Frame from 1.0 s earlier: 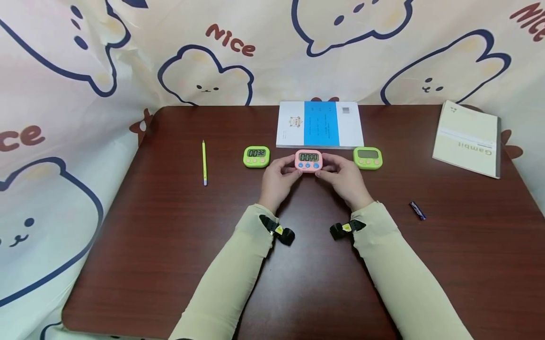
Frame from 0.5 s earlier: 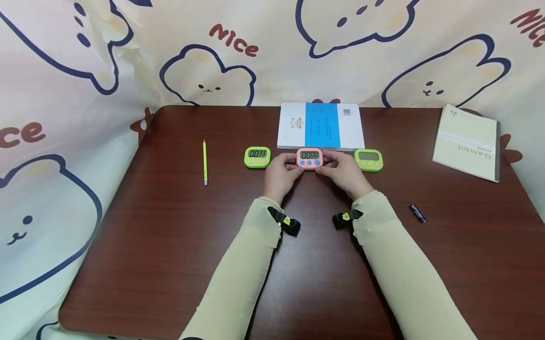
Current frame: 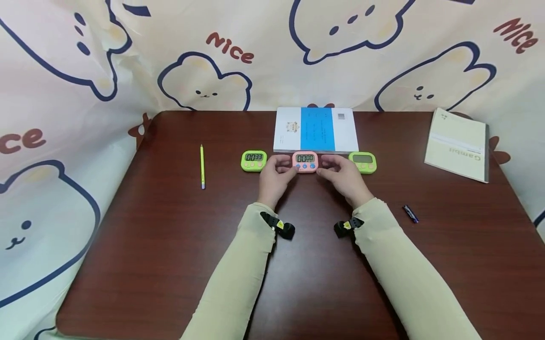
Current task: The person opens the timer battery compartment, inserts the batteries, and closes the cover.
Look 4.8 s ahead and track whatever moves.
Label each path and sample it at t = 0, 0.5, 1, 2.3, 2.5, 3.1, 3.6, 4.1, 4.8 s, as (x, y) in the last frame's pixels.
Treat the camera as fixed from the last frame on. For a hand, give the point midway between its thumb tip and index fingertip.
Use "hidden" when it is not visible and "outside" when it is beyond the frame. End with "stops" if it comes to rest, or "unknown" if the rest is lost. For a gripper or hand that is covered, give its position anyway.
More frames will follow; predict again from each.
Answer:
green digital timer: (363, 162) (361, 162) (362, 162) (328, 166) (323, 168) (325, 172) stops
left hand: (289, 162) (321, 161) (343, 161) (313, 169) (308, 171) (309, 176) stops
right hand: (315, 164) (352, 161) (365, 158) (331, 168) (328, 171) (331, 175) stops

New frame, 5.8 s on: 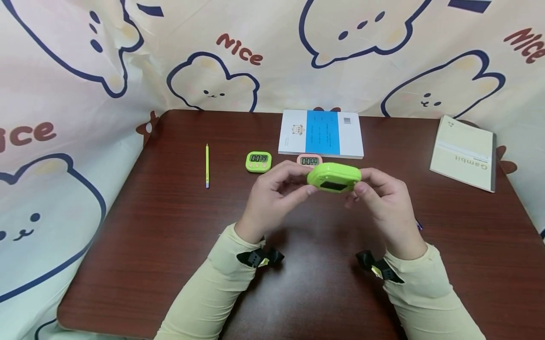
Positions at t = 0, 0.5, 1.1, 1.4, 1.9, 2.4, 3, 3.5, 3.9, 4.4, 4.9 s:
green digital timer: (334, 178) (331, 177) (326, 187) (328, 195) (324, 200) (325, 196) (330, 191) (320, 184) stops
green battery cover: hidden (333, 163) (326, 175) (329, 183) (326, 187) (328, 181) (343, 175) (359, 171) (352, 176) (352, 196) (351, 198)
left hand: (309, 182) (310, 184) (320, 179) (322, 184) (317, 185) (319, 181) (327, 191) (317, 184) stops
right hand: (342, 181) (336, 181) (324, 185) (323, 178) (319, 183) (323, 178) (345, 170) (360, 163) (347, 177) (348, 196) (348, 198)

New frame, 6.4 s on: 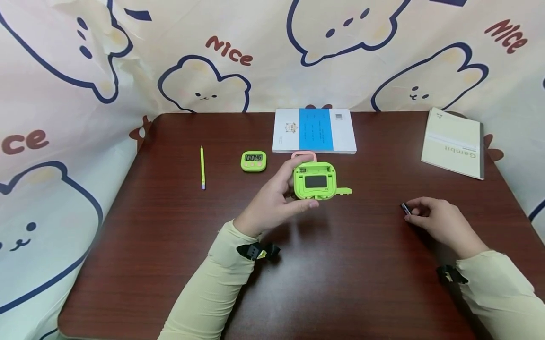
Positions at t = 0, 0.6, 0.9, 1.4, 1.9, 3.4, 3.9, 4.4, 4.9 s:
green battery cover: (343, 191) (343, 191) (343, 191) (343, 191) (343, 191) (343, 191) (345, 191) (344, 192) (345, 163)
small dark battery: (406, 210) (383, 192) (367, 177) (332, 172) (321, 173) (318, 173) (320, 174) stops
right hand: (400, 212) (376, 195) (367, 179) (332, 170) (330, 168) (334, 170) (341, 185) (343, 192) (350, 164)

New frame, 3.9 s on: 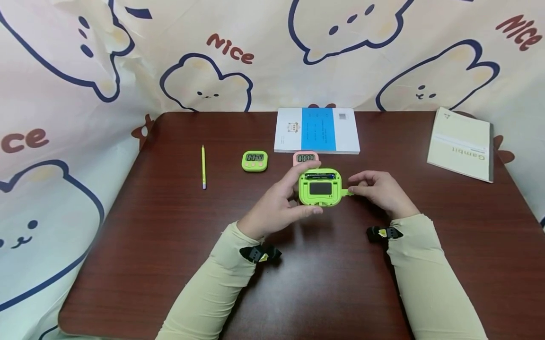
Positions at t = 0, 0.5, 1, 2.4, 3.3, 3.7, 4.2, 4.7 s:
green battery cover: (347, 193) (346, 194) (347, 164) (323, 180) (321, 179) (315, 172) (317, 175) (321, 169)
right hand: (343, 186) (345, 193) (352, 164) (331, 180) (329, 179) (319, 189) (321, 192) (326, 185)

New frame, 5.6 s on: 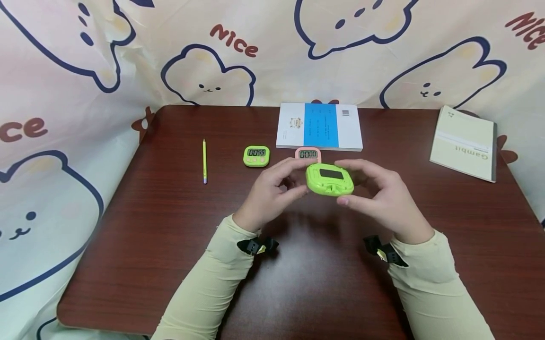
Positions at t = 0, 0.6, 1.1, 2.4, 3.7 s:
green digital timer: (330, 179) (331, 180) (324, 166) (336, 166) (359, 158)
left hand: (309, 176) (309, 181) (307, 179) (321, 168) (346, 160)
right hand: (331, 181) (332, 181) (332, 171) (339, 170) (361, 161)

